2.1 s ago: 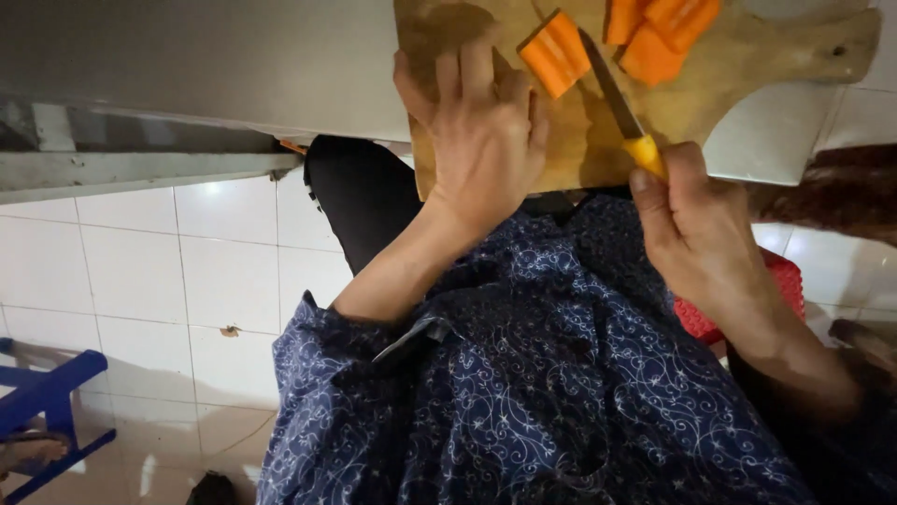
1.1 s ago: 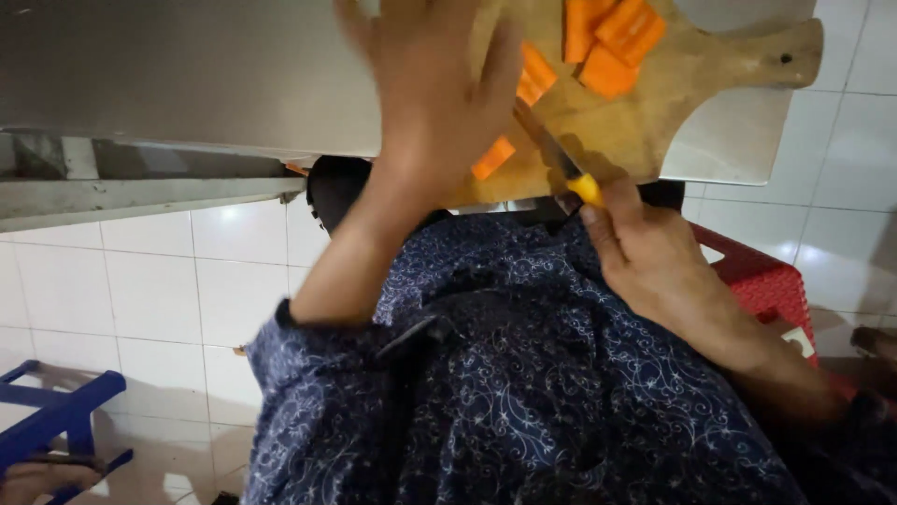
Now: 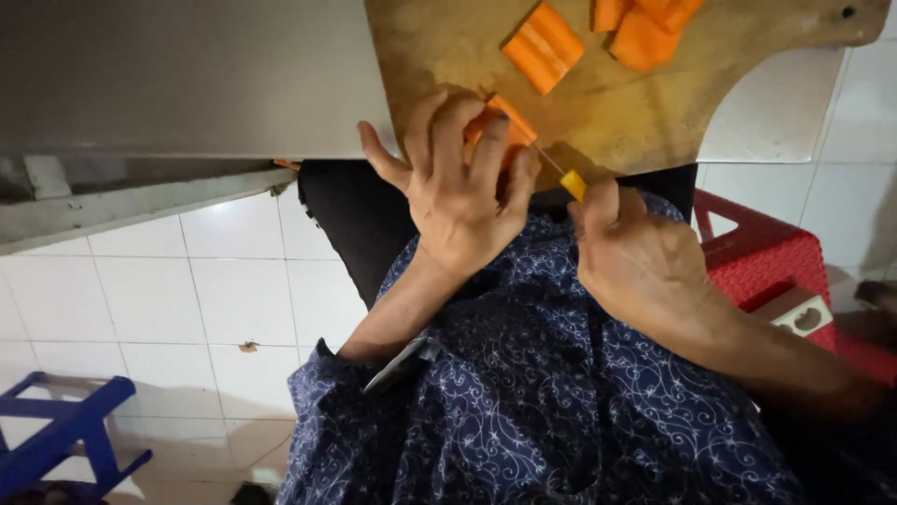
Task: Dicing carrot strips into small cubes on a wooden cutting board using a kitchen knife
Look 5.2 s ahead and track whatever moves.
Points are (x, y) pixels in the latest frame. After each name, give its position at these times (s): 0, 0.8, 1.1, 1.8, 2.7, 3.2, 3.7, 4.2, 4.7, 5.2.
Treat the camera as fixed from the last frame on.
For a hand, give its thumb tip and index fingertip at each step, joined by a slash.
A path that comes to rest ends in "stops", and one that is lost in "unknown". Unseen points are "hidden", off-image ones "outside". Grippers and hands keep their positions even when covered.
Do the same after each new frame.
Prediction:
yellow-handled kitchen knife: (554, 164) (545, 147) (553, 140) (543, 138) (553, 144) (535, 156) (542, 160) (540, 166) (531, 142) (615, 125)
left hand: (523, 139)/(505, 129) (510, 148)/(503, 124) (511, 153)/(499, 129) (500, 162)/(495, 129) (508, 157)/(489, 134) (510, 158)/(489, 128) (506, 161)/(485, 133) (507, 154)/(481, 128) (505, 161)/(487, 121) (506, 178)/(555, 131)
right hand: (576, 207)/(603, 195) (569, 190)/(609, 189) (570, 191)/(581, 154) (557, 187)/(547, 151) (562, 197)/(588, 172) (553, 202)/(594, 204) (558, 211)/(584, 188) (556, 207)/(587, 197) (544, 187)/(540, 133) (623, 184)/(662, 169)

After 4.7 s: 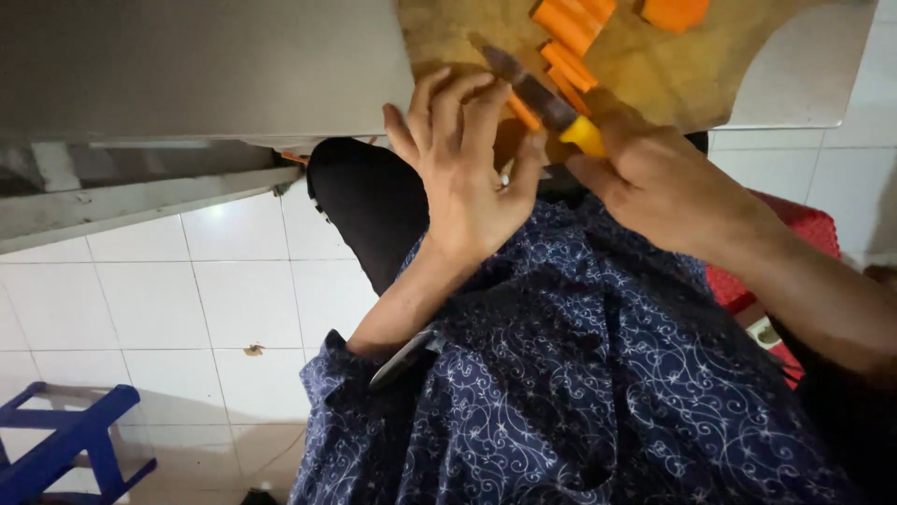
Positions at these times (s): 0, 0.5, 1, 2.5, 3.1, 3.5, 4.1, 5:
yellow-handled kitchen knife: (555, 111) (640, 92) (617, 123) (608, 99) (589, 121) (580, 105) (572, 113) (570, 104)
bunch of carrot strips: hidden (553, 92) (524, 97) (527, 92) (526, 89) (526, 88) (523, 98) (518, 105)
left hand: (529, 132)/(511, 88) (528, 152)/(580, 98) (533, 116)/(513, 87) (524, 116)/(510, 113) (523, 111)/(509, 111) (520, 113)/(509, 113) (524, 112)/(509, 118) (525, 115)/(508, 103)
right hand: (571, 156)/(564, 102) (650, 152)/(689, 136) (635, 173)/(658, 159) (624, 151)/(647, 131) (609, 170)/(641, 167) (595, 153)/(614, 136) (599, 158)/(579, 126) (583, 152)/(585, 111)

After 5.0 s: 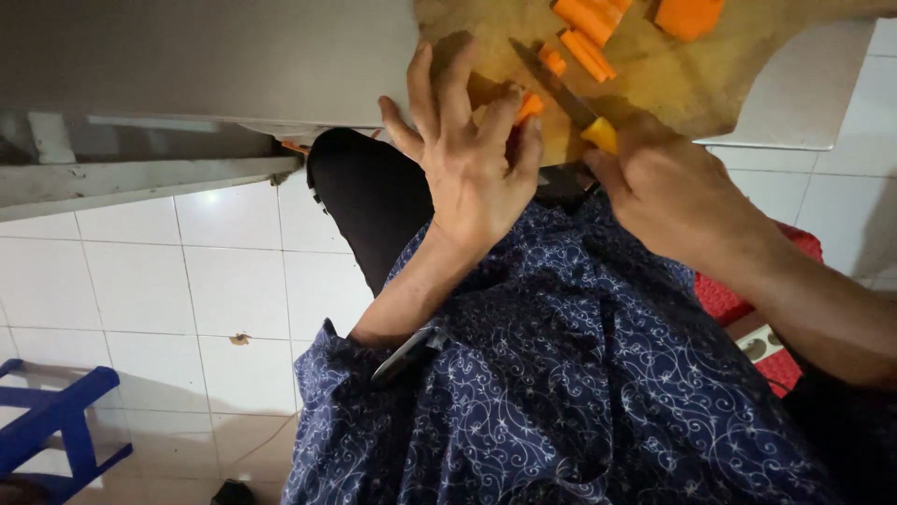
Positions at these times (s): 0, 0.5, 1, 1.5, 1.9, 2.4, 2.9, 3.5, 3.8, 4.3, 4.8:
yellow-handled kitchen knife: (577, 111) (580, 136) (574, 125) (576, 143) (581, 139) (578, 149) (572, 151) (601, 107) (668, 80) (701, 82) (725, 81)
pile of diced carrot cubes: (552, 59) (552, 59) (552, 59) (552, 59) (552, 59) (552, 59) (552, 59) (543, 78) hidden hidden hidden
left hand: (534, 118)/(518, 105) (526, 123)/(514, 135) (523, 126)/(513, 133) (529, 121)/(517, 133) (528, 124)/(515, 136) (532, 125)/(512, 119) (526, 120)/(513, 133) (523, 85)/(507, 84) (548, 85)/(601, 29) (609, 54)/(604, 58) (610, 73)/(596, 47)
right hand: (588, 158)/(592, 118) (595, 184)/(634, 177) (588, 170)/(623, 156) (588, 188)/(632, 170) (597, 185)/(633, 167) (592, 193)/(638, 180) (586, 190)/(635, 204) (615, 156)/(620, 115) (670, 139)/(728, 138) (699, 140)/(755, 144) (720, 137)/(778, 149)

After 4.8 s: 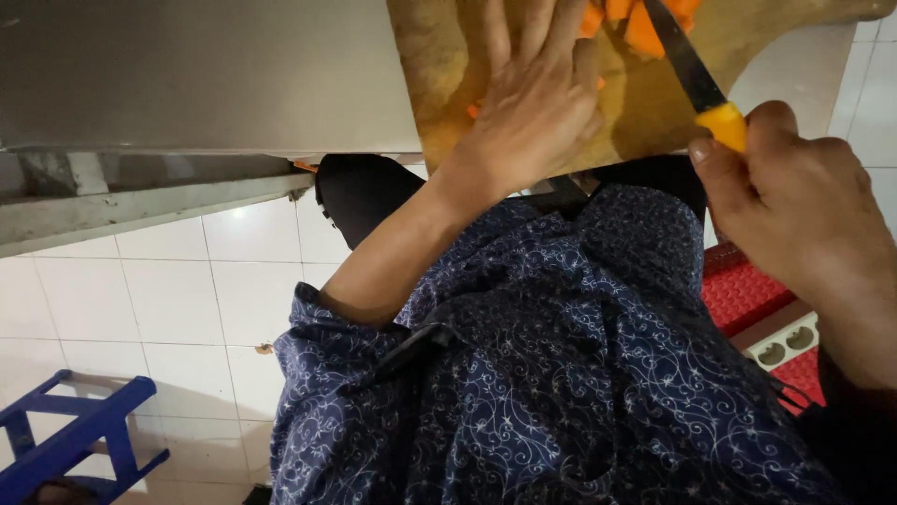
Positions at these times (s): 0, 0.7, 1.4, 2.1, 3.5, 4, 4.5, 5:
yellow-handled kitchen knife: (702, 91) (554, 138) (573, 137) (571, 142) (583, 128) (561, 114) (586, 144) (577, 143)
bunch of carrot strips: hidden (487, 98) (508, 122) (508, 120) (488, 137) (488, 137) (488, 137) (488, 129)
left hand: (589, 89)/(573, 66) (492, 105)/(464, 79) (501, 139)/(486, 154) (505, 133)/(497, 142) (780, 221)/(732, 148) unknown
right hand: (700, 146)/(760, 155) (579, 175)/(579, 148) (592, 180)/(618, 166) (588, 187)/(618, 180) (601, 166)/(646, 165) (580, 156)/(621, 143) (609, 189)/(616, 128) (596, 185)/(616, 150)

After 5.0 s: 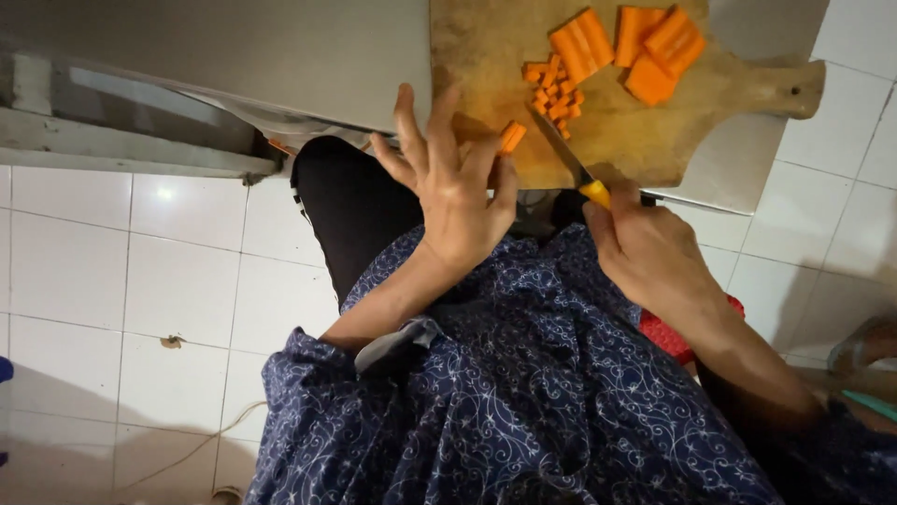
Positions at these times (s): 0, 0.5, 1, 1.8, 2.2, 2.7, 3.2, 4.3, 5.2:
yellow-handled kitchen knife: (577, 171) (577, 163) (573, 169) (562, 168) (559, 172) (557, 170) (553, 154) (595, 135) (624, 139)
flat carrot slab: (582, 45) (582, 45) (582, 45) (582, 45) (582, 45) (582, 45) (582, 45) (603, 21) (524, 97)
bunch of carrot strips: (510, 139) (523, 125) (518, 128) (517, 131) (520, 129) (513, 130) hidden hidden hidden
pile of diced carrot cubes: (555, 93) (555, 93) (555, 93) (555, 93) (555, 93) (555, 93) (555, 93) (555, 93) (593, 84)
left hand: (505, 154)/(503, 153) (516, 145)/(517, 136) (513, 145)/(517, 135) (512, 148)/(508, 144) (513, 147)/(509, 142) (508, 140)/(503, 140) (522, 130)/(513, 132) (587, 1)/outside (564, 113)/(522, 27)
right hand: (591, 210)/(608, 185) (589, 205)/(615, 194) (585, 208)/(610, 196) (569, 209)/(609, 192) (565, 210)/(600, 208) (564, 211)/(593, 185) (562, 190)/(558, 149) (603, 174)/(620, 170) (633, 181)/(656, 174)

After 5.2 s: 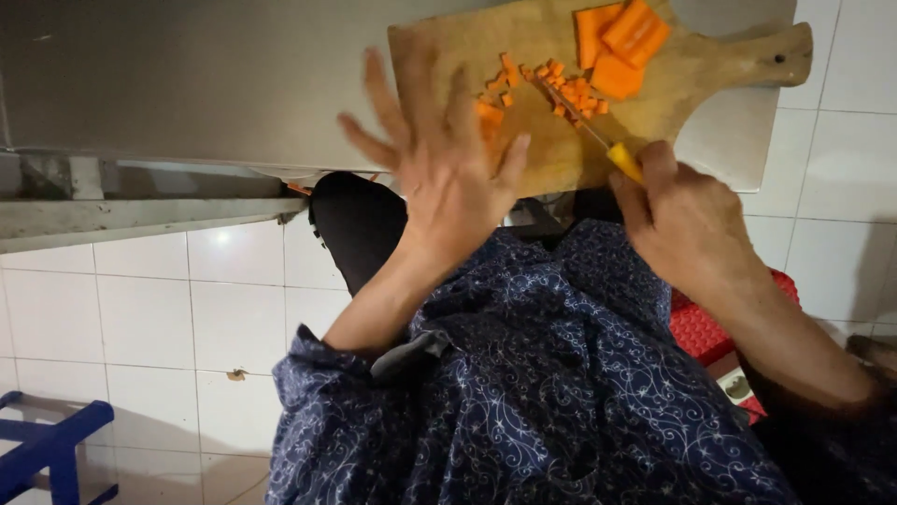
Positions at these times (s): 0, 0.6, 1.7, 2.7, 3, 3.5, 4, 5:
yellow-handled kitchen knife: (603, 140) (565, 129) (531, 163) (546, 158) (544, 159) (538, 159) (539, 148) (543, 162)
flat carrot slab: (484, 123) (468, 140) (488, 135) (488, 132) (486, 133) (487, 137) (485, 134) (480, 140)
left hand: (527, 131)/(473, 58) (477, 163)/(445, 143) (509, 147)/(478, 119) (511, 158)/(482, 110) (511, 152)/(480, 109) (512, 150)/(481, 115) (507, 148)/(476, 114) (501, 154)/(473, 114)
right hand: (618, 180)/(642, 169) (583, 170)/(596, 156) (544, 211)/(579, 202) (562, 202)/(581, 181) (559, 202)/(579, 184) (548, 200)/(571, 180) (545, 187)/(563, 188) (549, 200)/(582, 202)

